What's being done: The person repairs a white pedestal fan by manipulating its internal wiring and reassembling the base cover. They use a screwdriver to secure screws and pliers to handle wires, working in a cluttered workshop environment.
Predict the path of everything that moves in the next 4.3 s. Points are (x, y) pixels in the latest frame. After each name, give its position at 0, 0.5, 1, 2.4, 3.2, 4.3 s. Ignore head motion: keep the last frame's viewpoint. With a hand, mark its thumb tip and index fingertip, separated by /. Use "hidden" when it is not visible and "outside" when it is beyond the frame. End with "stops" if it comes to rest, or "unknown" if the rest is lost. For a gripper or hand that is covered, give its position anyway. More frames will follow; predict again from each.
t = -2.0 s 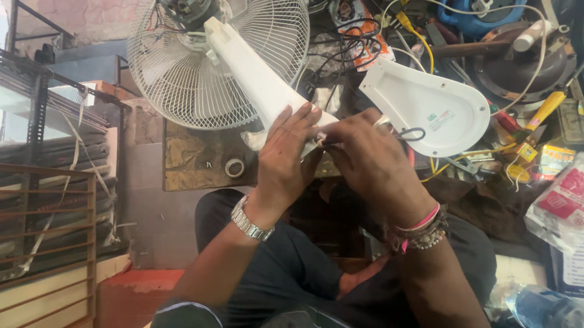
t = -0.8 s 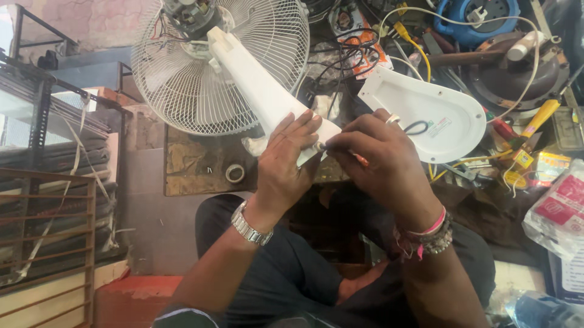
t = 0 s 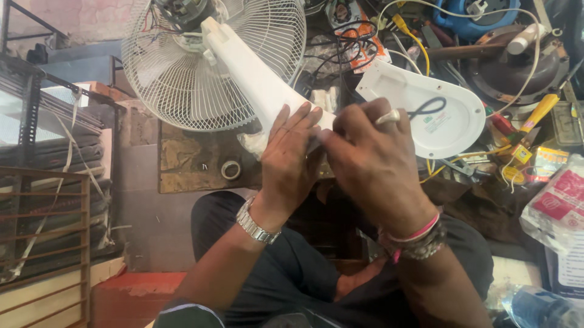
white pedestal fan: (233, 64) (238, 66) (244, 65) (242, 74) (246, 70) (251, 70)
white plastic base cover: (427, 109) (427, 109) (427, 109) (389, 175) (328, 163) (330, 156)
black power cord: (425, 108) (351, 121) (327, 90) stops
left hand: (327, 139)/(319, 125) (315, 148)/(319, 131) (323, 144)/(322, 125) (328, 150)/(321, 124) (333, 155)/(338, 122) (325, 160)/(339, 120)
right hand: (332, 146)/(326, 137) (370, 119)/(373, 111) (368, 92)/(372, 65) (349, 205)/(436, 153) (302, 191)/(354, 142) (291, 184)/(352, 136)

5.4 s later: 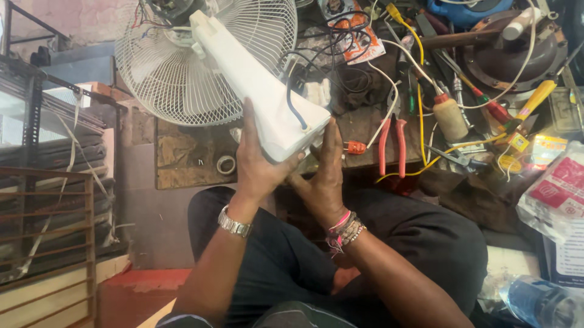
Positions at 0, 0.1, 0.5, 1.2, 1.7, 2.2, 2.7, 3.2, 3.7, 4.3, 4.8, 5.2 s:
white pedestal fan: (224, 56) (221, 56) (223, 44) (216, 42) (213, 41) (206, 42) (205, 47) (210, 47) (210, 47) (226, 58) (218, 67) (220, 63)
white plastic base cover: (306, 146) (306, 146) (300, 94) (300, 85) (302, 79) (306, 70) (311, 71) (315, 70) (308, 86) (306, 128) (311, 144) (309, 159)
left hand: (304, 154)/(241, 100) (301, 147)/(240, 98) (290, 111)/(223, 65) (295, 93)/(225, 38) (298, 85)/(225, 36) (292, 86)/(223, 25) (294, 83)/(225, 26) (305, 91)/(233, 26) (306, 110)/(232, 57) (312, 141)/(297, 120) (308, 161)/(309, 140) (306, 153)/(284, 123)
right hand: (285, 168)/(335, 117) (291, 160)/(332, 116) (344, 122)/(347, 102) (336, 106)/(345, 88) (316, 126)/(357, 68) (294, 148)/(332, 58) (300, 149)/(333, 56) (292, 144)/(335, 57) (351, 87)/(369, 56) (345, 107)/(338, 87) (339, 122)/(329, 90) (323, 142)/(292, 110)

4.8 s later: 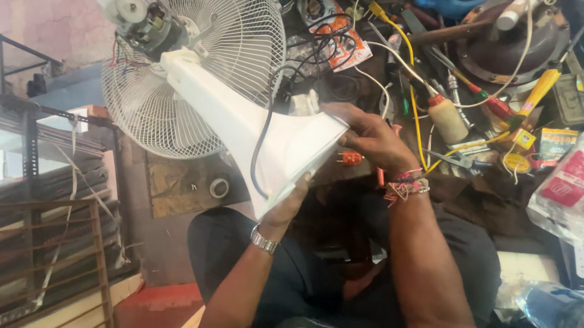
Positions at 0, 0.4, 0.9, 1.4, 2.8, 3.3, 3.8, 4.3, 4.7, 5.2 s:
white pedestal fan: (203, 93) (204, 91) (205, 86) (202, 90) (215, 77) (210, 75) (216, 76) (215, 78) (215, 73) (211, 92)
white plastic base cover: (308, 164) (307, 184) (319, 157) (311, 148) (319, 137) (316, 135) (318, 136) (319, 135) (321, 136) (315, 148)
left hand: (308, 180)/(307, 156) (304, 173)/(278, 143) (313, 165)/(268, 136) (303, 159)/(236, 134) (312, 154)/(255, 124) (312, 152)/(260, 123) (312, 152)/(248, 120) (312, 151)/(249, 124) (311, 153)/(250, 124) (307, 156)/(244, 134)
right hand: (336, 141)/(323, 108) (320, 167)/(283, 139) (332, 149)/(329, 109) (451, 123)/(458, 114) (544, 114)/(553, 103) outside (534, 128)/(546, 115) (517, 126)/(531, 116) (549, 141)/(562, 132) (493, 195)/(504, 179)

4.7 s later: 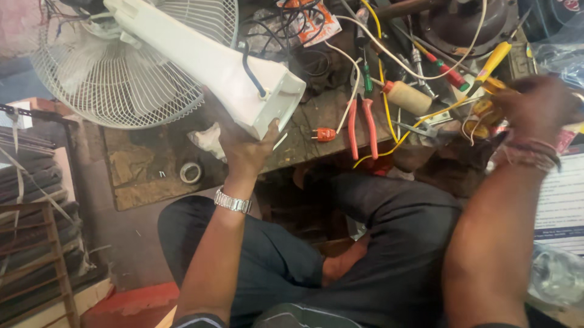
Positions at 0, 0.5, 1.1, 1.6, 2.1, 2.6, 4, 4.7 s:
white pedestal fan: (162, 40) (160, 61) (161, 54) (163, 55) (161, 56) (159, 54) stops
white plastic base cover: (281, 104) (276, 116) (277, 112) stops
amber-handled screwdriver: hidden hidden (331, 190) (318, 189) (320, 181) (316, 183) (320, 176) (318, 176)
left hand: (274, 124)/(206, 93) (271, 128)/(200, 103) (273, 128)/(209, 102) (272, 130)/(213, 108) stops
right hand: (499, 102)/(510, 93) (451, 153)/(460, 138) (344, 218)/(350, 191) (326, 210)/(328, 186) (341, 189)/(340, 182) (327, 202)/(337, 196) (346, 187)/(350, 194) (338, 190)/(345, 191)

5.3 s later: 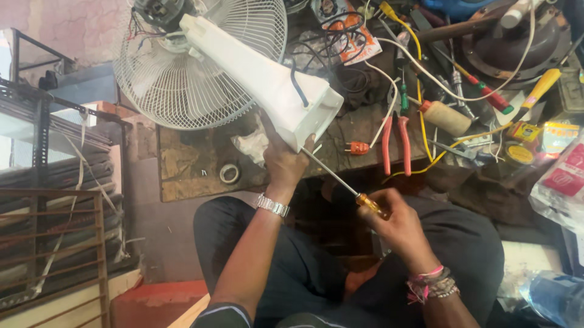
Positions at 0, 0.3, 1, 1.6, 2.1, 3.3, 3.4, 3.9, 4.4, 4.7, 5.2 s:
right hand: (363, 209)/(373, 202) (371, 196)/(370, 205) (372, 194)/(378, 194) (360, 205)/(367, 197) (359, 211)/(370, 204) (368, 197)/(376, 195) (367, 188)/(363, 203) (360, 194)/(363, 211) (362, 197)/(358, 202) (361, 203)/(373, 192) (359, 199)/(357, 193)

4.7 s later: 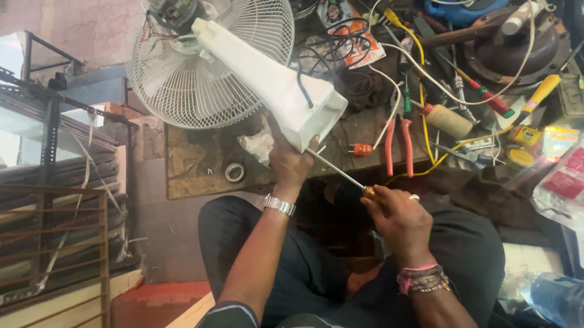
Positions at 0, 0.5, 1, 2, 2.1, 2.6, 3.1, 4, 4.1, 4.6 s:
white pedestal fan: (232, 59) (232, 61) (230, 60) (233, 65) (233, 65) (233, 65) (233, 65) (233, 73) stops
white plastic base cover: (325, 118) (324, 120) (323, 120) (324, 131) (324, 131) (324, 131) (324, 131) (318, 139) stops
amber-handled screwdriver: (355, 182) (353, 186) (393, 176) (418, 169) (418, 169) (402, 160) (393, 122) (376, 87) stops
left hand: (316, 139)/(267, 113) (316, 139)/(266, 116) (307, 152)/(275, 127) (290, 175)/(273, 152) (279, 179)/(264, 161) (260, 186)/(250, 170) (316, 171)/(270, 130) (318, 158)/(304, 149) (319, 159)/(307, 152) (319, 162)/(319, 155)
right hand: (365, 201)/(377, 191) (363, 198)/(361, 193) (406, 206)/(406, 195) (425, 194)/(418, 189) (425, 195)/(418, 188) (410, 193)/(403, 187) (402, 156)/(406, 132) (500, 60)/(526, 43) (523, 78)/(566, 63) (523, 87)/(541, 83)

